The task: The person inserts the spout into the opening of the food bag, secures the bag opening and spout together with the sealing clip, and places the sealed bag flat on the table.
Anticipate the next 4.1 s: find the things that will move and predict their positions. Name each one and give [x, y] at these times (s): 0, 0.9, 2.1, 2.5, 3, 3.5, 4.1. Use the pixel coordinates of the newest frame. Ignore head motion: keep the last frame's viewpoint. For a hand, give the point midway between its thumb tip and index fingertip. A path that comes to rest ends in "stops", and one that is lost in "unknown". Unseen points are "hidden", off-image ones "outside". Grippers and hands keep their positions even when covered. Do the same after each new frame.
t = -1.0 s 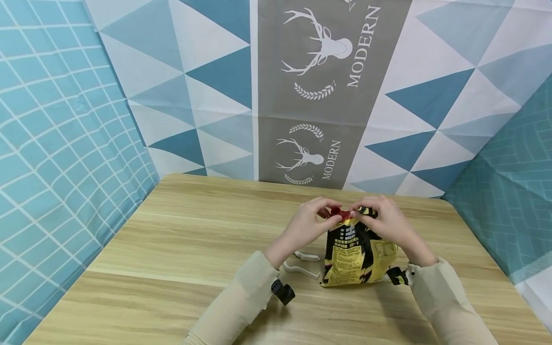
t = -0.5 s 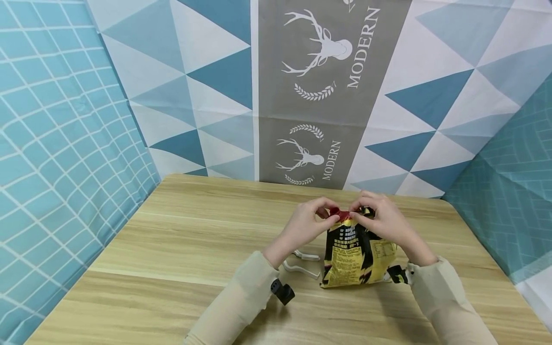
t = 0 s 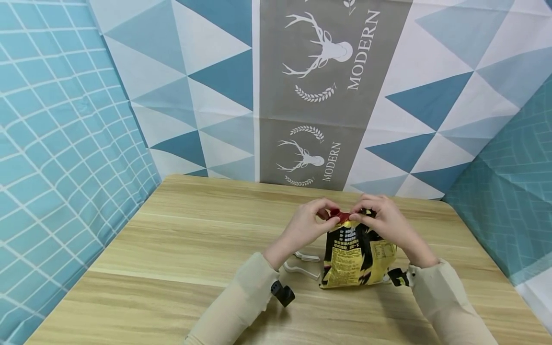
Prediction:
white sealing clip: [299, 265] [299, 265] [300, 263] [300, 260] [299, 258] [299, 252] [307, 236]
left hand: [336, 216] [319, 216] [294, 254] [288, 259] [284, 264] [282, 257] [287, 243]

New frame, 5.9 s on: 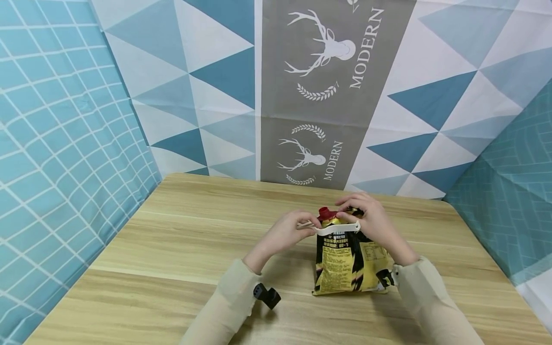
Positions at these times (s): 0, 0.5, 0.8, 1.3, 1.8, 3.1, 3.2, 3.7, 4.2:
white sealing clip: [331, 227] [331, 225] [330, 224] [330, 223] [329, 221] [329, 216] stops
left hand: [316, 232] [315, 226] [312, 223] [313, 224] [312, 223] [309, 222] stops
right hand: [333, 216] [331, 214] [330, 215] [331, 216] [336, 209] [349, 206] stops

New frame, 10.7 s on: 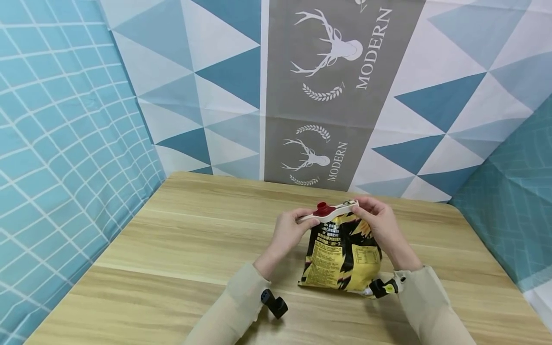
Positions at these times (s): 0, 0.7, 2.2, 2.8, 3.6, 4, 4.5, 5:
yellow and black food bag: [343, 250] [343, 247] [332, 248] [330, 249] [326, 253] [325, 255] [325, 258] [322, 262]
red plastic spout: [323, 209] [322, 207] [309, 205] [307, 205] [303, 207] [301, 207] [300, 212] [298, 216]
white sealing clip: [329, 214] [327, 214] [314, 211] [312, 211] [308, 212] [307, 212] [305, 217] [302, 221]
left hand: [315, 218] [315, 216] [299, 215] [296, 215] [290, 218] [289, 219] [286, 224] [281, 230]
right hand: [349, 206] [348, 204] [356, 227] [355, 231] [356, 232] [354, 233] [353, 234] [352, 240]

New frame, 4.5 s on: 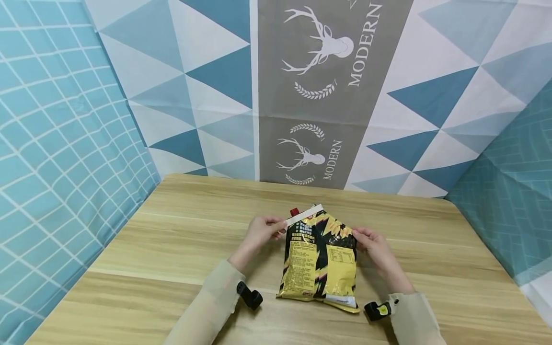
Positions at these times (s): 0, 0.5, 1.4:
left hand: [281, 225] [276, 231] [272, 236]
right hand: [348, 233] [347, 239] [346, 245]

